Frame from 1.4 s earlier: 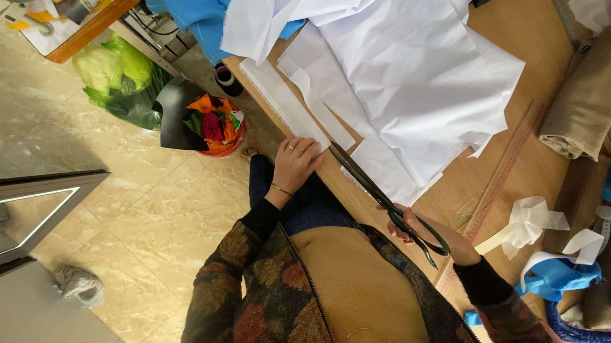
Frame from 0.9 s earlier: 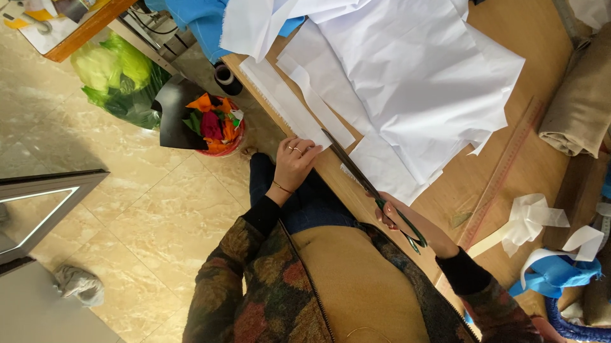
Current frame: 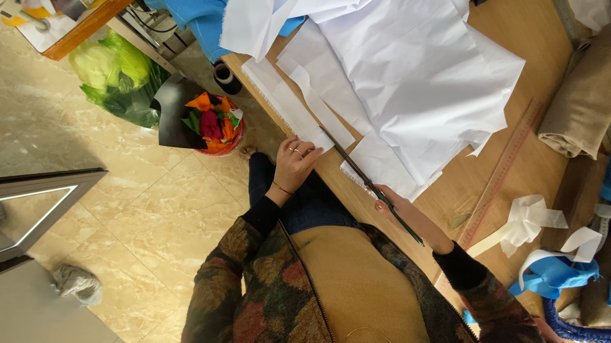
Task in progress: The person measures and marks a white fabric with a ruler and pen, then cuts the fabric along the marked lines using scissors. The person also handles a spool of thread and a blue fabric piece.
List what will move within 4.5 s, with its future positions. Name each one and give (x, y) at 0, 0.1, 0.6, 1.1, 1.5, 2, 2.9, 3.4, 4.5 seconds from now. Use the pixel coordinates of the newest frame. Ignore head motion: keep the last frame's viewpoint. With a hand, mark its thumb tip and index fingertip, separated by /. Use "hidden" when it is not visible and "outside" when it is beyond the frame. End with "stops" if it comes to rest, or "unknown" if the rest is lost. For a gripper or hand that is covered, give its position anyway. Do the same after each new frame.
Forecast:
large dark tailor's scissors: (370, 185) (371, 185) (370, 185) (361, 175) (364, 177) (356, 168) (351, 159) (348, 156) (337, 143)
narrow white fabric strip with frayed edge: (286, 103) (286, 103) (287, 103) (293, 108) (293, 108) (297, 114) (301, 118) stops
left hand: (317, 151)/(321, 151) (317, 151)/(321, 151) (318, 151)/(322, 151) (323, 155)/(328, 154) (323, 155)/(327, 155) (329, 160)/(331, 161) (332, 164)/(334, 165) (335, 165)/(334, 167) (336, 168)/(335, 170)
right hand: (373, 199)/(369, 188) (374, 199)/(370, 188) (371, 195)/(367, 192) (363, 186)/(359, 179) (361, 187)/(359, 183) (354, 181)/(352, 171) (348, 170)/(347, 166) (345, 168)/(346, 165) (335, 153)/(337, 153)

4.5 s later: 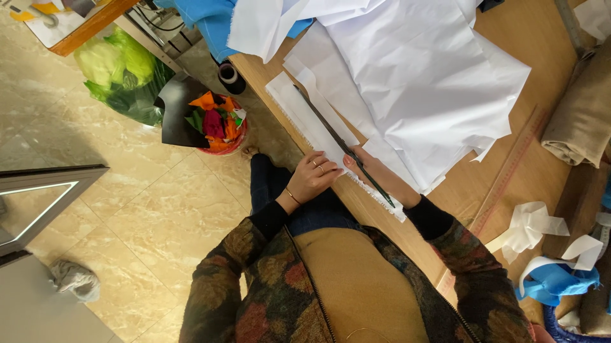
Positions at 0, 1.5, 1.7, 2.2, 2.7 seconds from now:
large dark tailor's scissors: (343, 146) (343, 143) (347, 144) (344, 145) (330, 133)
left hand: (341, 171)/(340, 172) (337, 173)/(336, 159) (325, 130)/(296, 98) (301, 114)/(296, 97) (301, 112)/(294, 95)
right hand: (341, 155)/(342, 155) (343, 153)/(343, 154) (350, 157)/(348, 155) (346, 151)/(342, 155) (330, 141)/(329, 144)

